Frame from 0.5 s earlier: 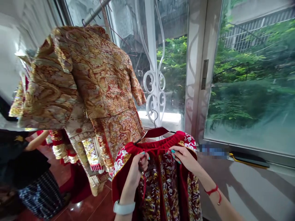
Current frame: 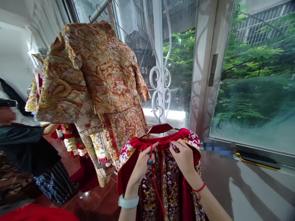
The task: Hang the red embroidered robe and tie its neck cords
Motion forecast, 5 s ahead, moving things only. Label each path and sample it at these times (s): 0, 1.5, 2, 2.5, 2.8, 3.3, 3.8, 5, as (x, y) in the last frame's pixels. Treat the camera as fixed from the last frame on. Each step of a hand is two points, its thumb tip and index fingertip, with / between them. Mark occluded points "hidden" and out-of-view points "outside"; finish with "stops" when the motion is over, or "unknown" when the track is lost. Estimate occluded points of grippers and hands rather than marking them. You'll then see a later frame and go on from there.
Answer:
left hand: (153, 156)/(157, 145) (153, 147)/(156, 147) (156, 146)/(156, 148) (156, 154)/(154, 158) (152, 155)/(149, 162) (149, 159)/(148, 164) (128, 142)/(132, 144) (123, 143)/(123, 143)
right hand: (172, 146)/(168, 146) (166, 142)/(162, 148) (168, 141)/(168, 146) (172, 145)/(178, 152) (176, 145)/(184, 150) (177, 147)/(182, 153) (190, 137)/(187, 128) (199, 145)/(189, 130)

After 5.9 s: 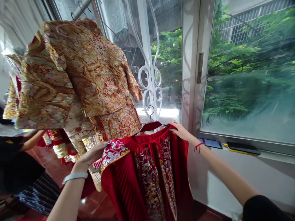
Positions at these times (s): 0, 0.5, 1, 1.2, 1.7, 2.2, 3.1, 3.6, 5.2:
red embroidered robe: (150, 175) (152, 171) (157, 172) (155, 176) (154, 172) (155, 171) (162, 178) (163, 175) (165, 171)
left hand: (108, 144)/(112, 146) (122, 138)/(122, 138) (137, 134)/(131, 132) (137, 132)/(133, 136) (133, 137)/(134, 136) (142, 167)/(137, 161) unknown
right hand: (171, 129)/(165, 124) (173, 125)/(169, 122) (171, 129)/(174, 126) (172, 128)/(172, 128) (177, 124)/(175, 125) (167, 152)/(168, 144) (194, 203)/(193, 200) (197, 143)/(194, 134) (168, 129)/(161, 122)

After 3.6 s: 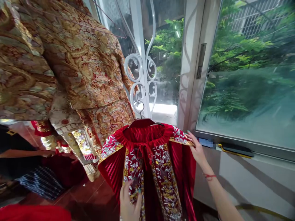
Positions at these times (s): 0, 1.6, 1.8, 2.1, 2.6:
right hand: (188, 143)/(187, 134) (157, 129)/(151, 120) (153, 125)/(146, 119) (155, 124)/(147, 120) (156, 123)/(148, 119)

